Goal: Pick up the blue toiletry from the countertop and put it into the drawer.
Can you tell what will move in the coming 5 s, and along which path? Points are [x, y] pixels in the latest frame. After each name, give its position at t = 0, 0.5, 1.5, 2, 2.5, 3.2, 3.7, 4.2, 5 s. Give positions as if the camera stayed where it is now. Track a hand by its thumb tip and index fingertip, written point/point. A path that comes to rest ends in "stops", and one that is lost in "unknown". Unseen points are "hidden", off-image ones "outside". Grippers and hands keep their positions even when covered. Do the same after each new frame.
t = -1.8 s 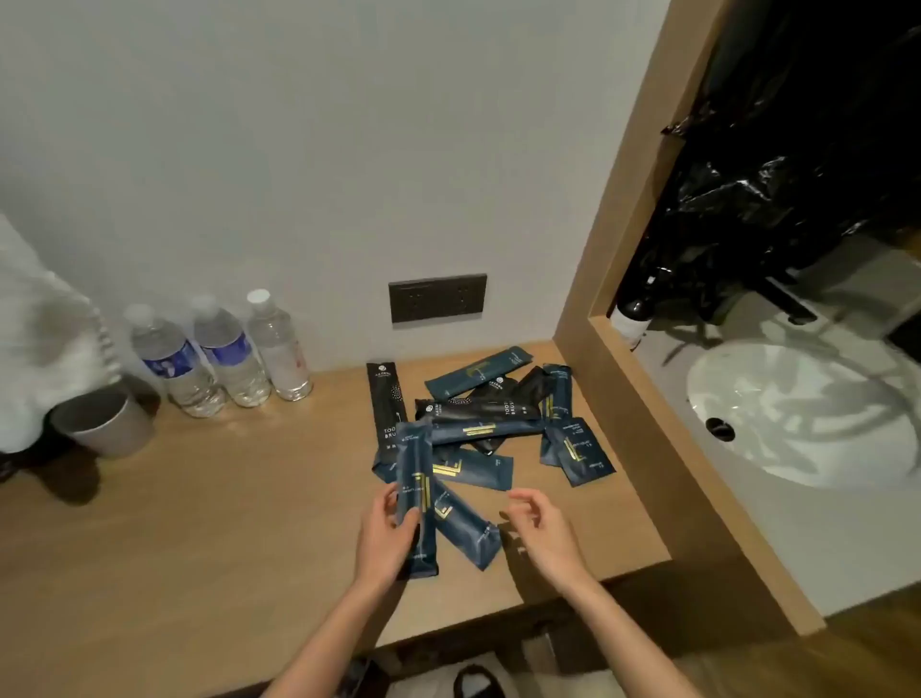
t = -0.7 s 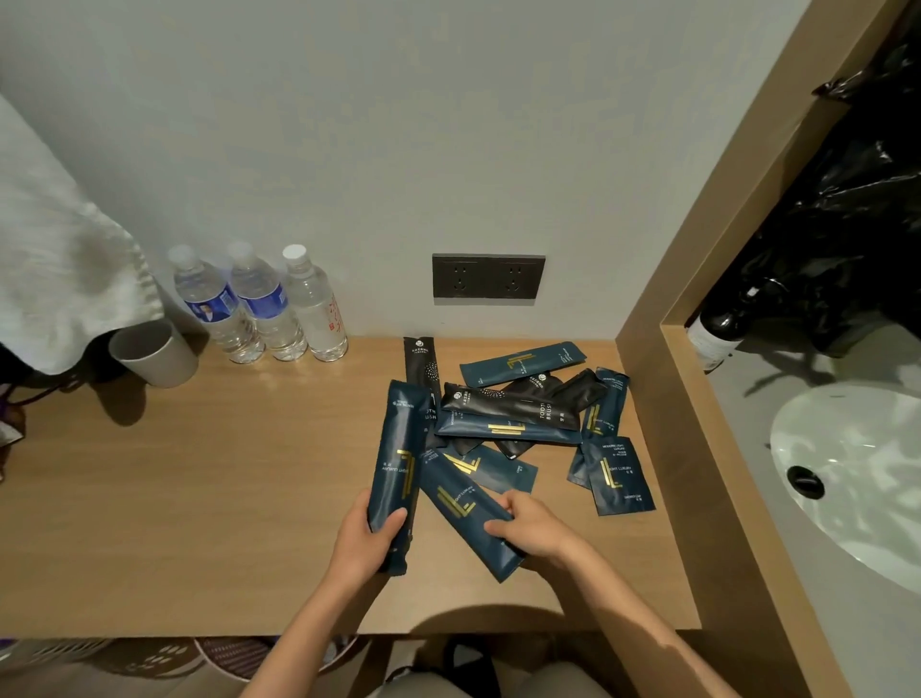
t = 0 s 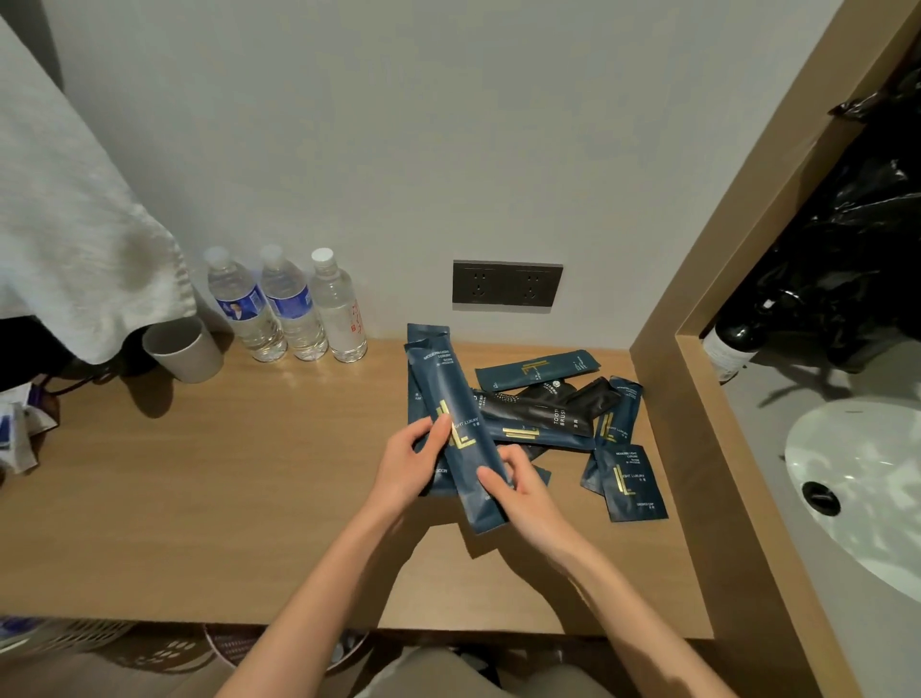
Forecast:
long blue toiletry packet: [423, 403] [398, 400] [394, 412] [398, 465] outside outside outside outside outside
long blue toiletry packet: [460, 429] [433, 435] [435, 449] [455, 527] outside outside outside outside outside
flat blue toiletry packet: [496, 468] [494, 469] [503, 458] [553, 477] outside outside outside outside outside
left hand: [449, 417]/[452, 448] [426, 416]/[417, 446] [427, 429]/[428, 452] [444, 496]/[426, 538] outside outside outside outside outside
right hand: [477, 469]/[479, 470] [514, 460]/[520, 442] [522, 452]/[529, 463] [597, 493]/[590, 505] outside outside outside outside outside

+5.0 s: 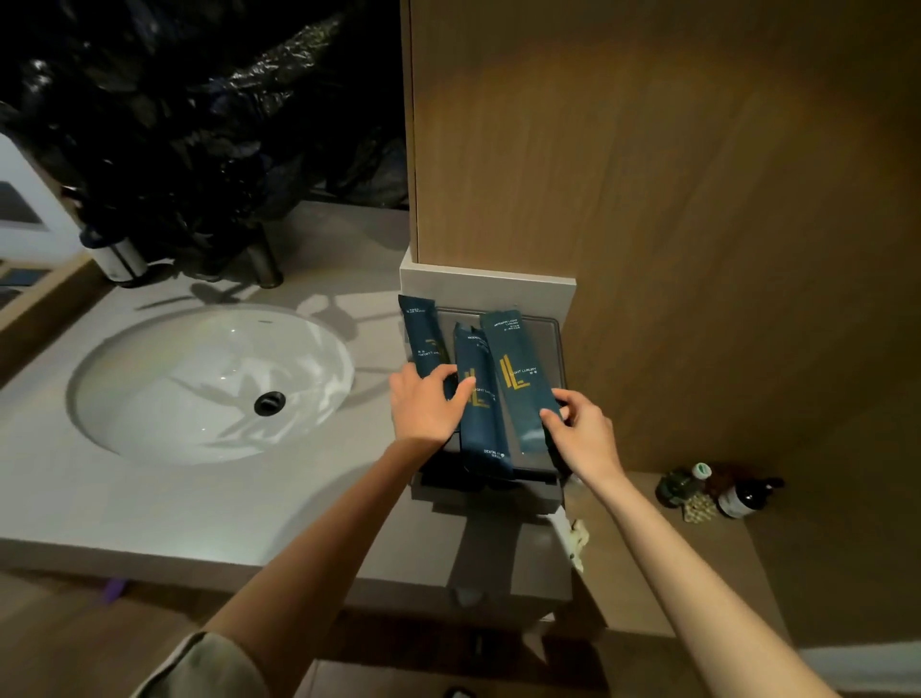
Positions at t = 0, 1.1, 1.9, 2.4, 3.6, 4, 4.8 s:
long blue toiletry packet: [427, 345] [433, 373] [433, 373] [433, 373] [433, 371] [431, 375] [409, 402]
dark gray box drawer: [486, 492] [475, 486] [482, 537] [487, 567] [485, 580] stops
left hand: [472, 376]/[453, 365] [443, 468]/[416, 464] [443, 539]/[416, 499] [434, 644]/[407, 562] [460, 376]/[416, 354] [451, 386]/[420, 370] [384, 422]/[380, 406]
right hand: [545, 408]/[550, 391] [498, 466]/[485, 431] [498, 465]/[486, 429] [498, 465]/[488, 431] [475, 408]/[495, 366] [469, 414]/[510, 361] [506, 402]/[521, 392]

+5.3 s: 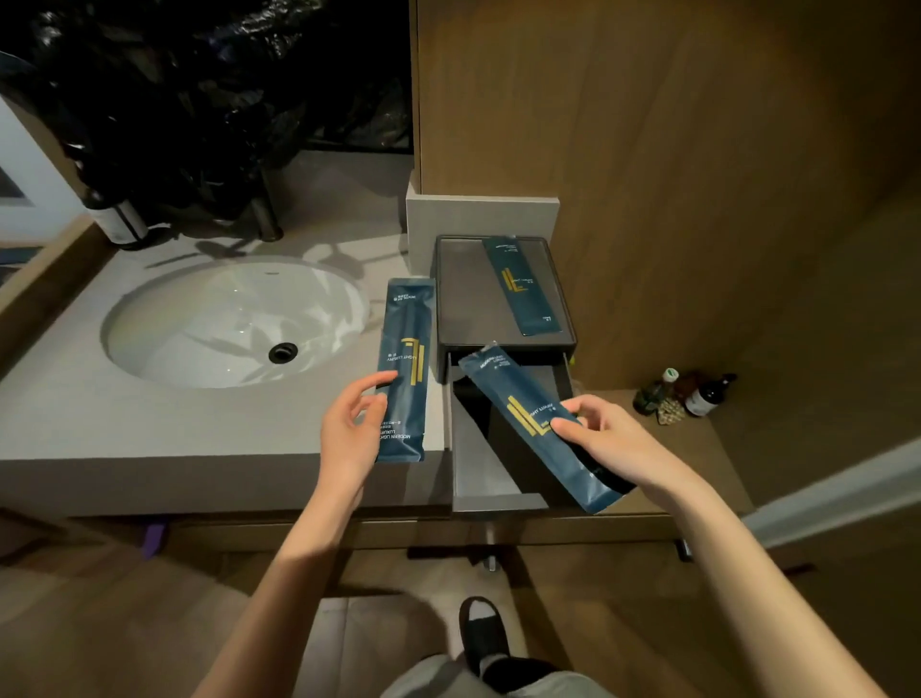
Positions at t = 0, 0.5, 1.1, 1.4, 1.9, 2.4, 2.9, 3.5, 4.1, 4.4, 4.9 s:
long blue toiletry packet: [406, 368] [401, 377] [411, 369] [420, 370] [450, 367] [503, 393] [556, 436] [498, 429] stops
long blue toiletry packet: [541, 425] [507, 421] [475, 429] stops
left hand: [384, 393]/[398, 372] [377, 404]/[394, 389] [391, 395]/[404, 377] [398, 397]/[414, 380] [415, 386]/[412, 361] [461, 349]/[468, 322] [488, 426]/[439, 379] [482, 443]/[460, 386] [479, 446]/[449, 375] [476, 446]/[451, 372] [463, 361]/[454, 324]
right hand: [548, 417]/[546, 414] [516, 414]/[520, 411] [493, 451]/[494, 405] [479, 467]/[492, 397] [499, 374]/[486, 339] [504, 369]/[504, 379] [559, 402]/[556, 417] [517, 411]/[508, 413] [494, 453]/[482, 379] [497, 481]/[482, 394] [525, 357]/[513, 337]

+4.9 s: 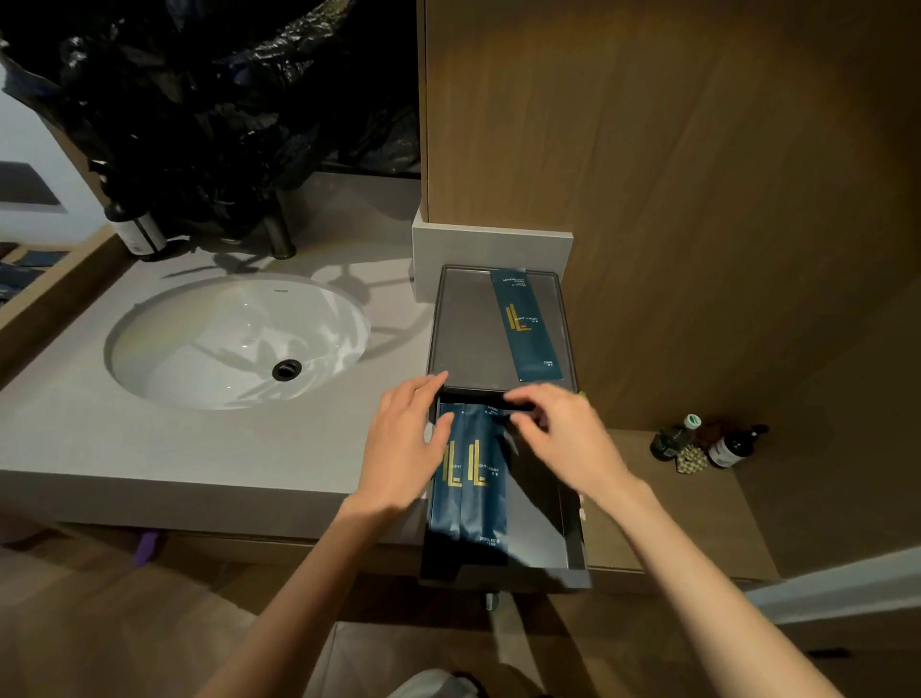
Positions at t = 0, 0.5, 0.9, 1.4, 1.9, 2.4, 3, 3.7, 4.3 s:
flat blue toiletry packet: [525, 324] [518, 316] [511, 318] [522, 333] [558, 491] [525, 487] [507, 482] stops
left hand: [448, 410]/[441, 368] [461, 401]/[463, 368] [459, 401]/[463, 372] [458, 423]/[460, 392] [491, 496]/[494, 447] [491, 504]/[487, 448] [489, 510]/[483, 445] [487, 511]/[484, 446] [479, 486]/[480, 435]
right hand: [514, 410]/[504, 387] [505, 347]/[534, 315] [505, 340]/[534, 306] [540, 344]/[542, 339] [575, 495]/[576, 501] [539, 486]/[541, 478] [524, 509]/[522, 428] [514, 556]/[497, 449] [498, 495]/[490, 438]

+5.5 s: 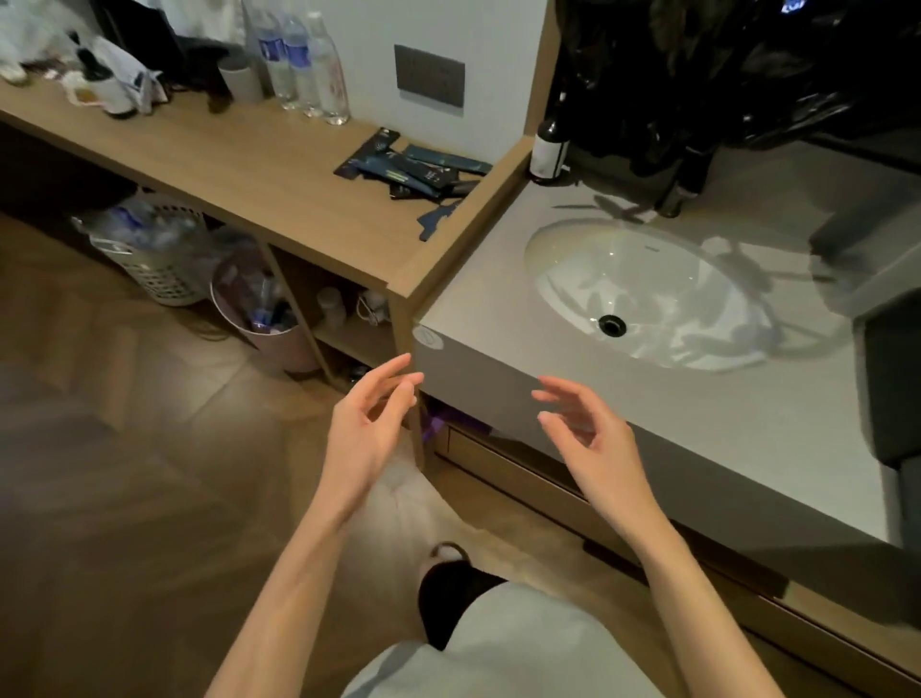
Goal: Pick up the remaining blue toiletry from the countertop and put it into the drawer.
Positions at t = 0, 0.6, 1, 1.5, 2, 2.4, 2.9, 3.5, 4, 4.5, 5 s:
long blue toiletry packet: [399, 176] [399, 176] [399, 176] [399, 172] [401, 180] [399, 164] [384, 105] [360, 66] [337, 64] stops
long blue toiletry packet: [440, 213] [440, 213] [440, 213] [440, 213] [465, 210] [464, 210] [465, 141] [377, 95] [353, 101] stops
left hand: [412, 381]/[413, 351] [301, 199]/[307, 185] [340, 155]/[346, 143] [381, 176]/[395, 165] [384, 183]/[400, 165] [377, 168]/[397, 148] [369, 129]/[375, 105] [357, 94]/[364, 89] [340, 95]/[340, 97] stops
right hand: [543, 412]/[538, 379] [373, 182]/[375, 159] [402, 151]/[413, 132] [439, 173]/[457, 167] [451, 203]/[486, 198] [451, 199]/[471, 212] [454, 137]/[470, 145] [378, 95]/[379, 93] [426, 129]/[430, 124] [444, 161]/[450, 152] [455, 151]/[452, 149]

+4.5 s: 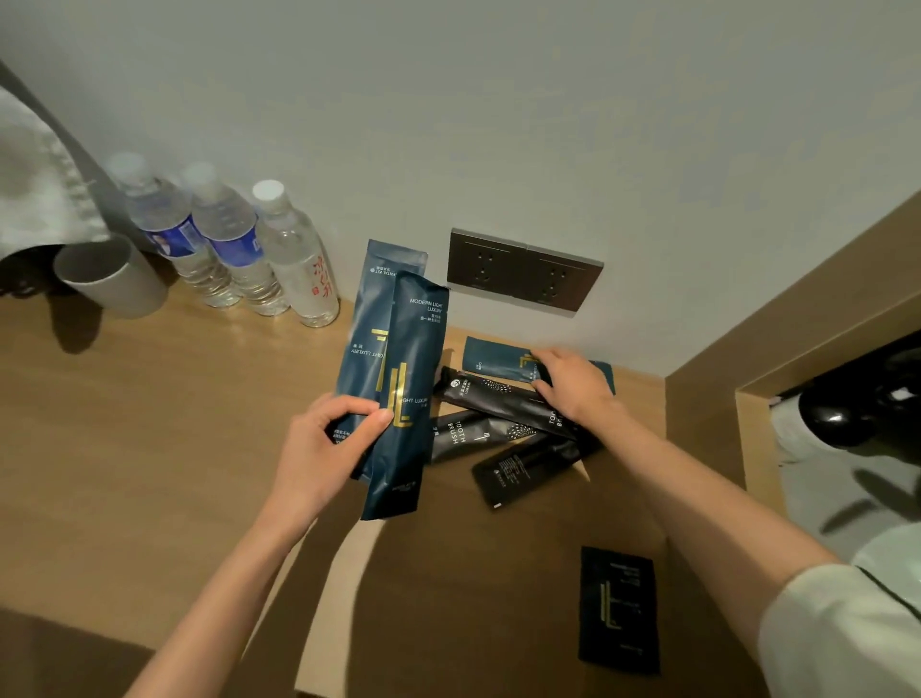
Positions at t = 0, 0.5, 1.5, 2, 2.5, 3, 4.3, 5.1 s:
long blue toiletry packet: [371, 350] [377, 358] outside hidden hidden hidden outside outside
long blue toiletry packet: [406, 394] [411, 405] outside hidden hidden hidden outside outside
flat blue toiletry packet: [532, 366] [537, 363] outside hidden hidden hidden outside outside
left hand: [387, 412]/[388, 415] [394, 423]/[395, 425] outside unknown
right hand: [537, 380]/[533, 351] [560, 370]/[546, 357] outside unknown

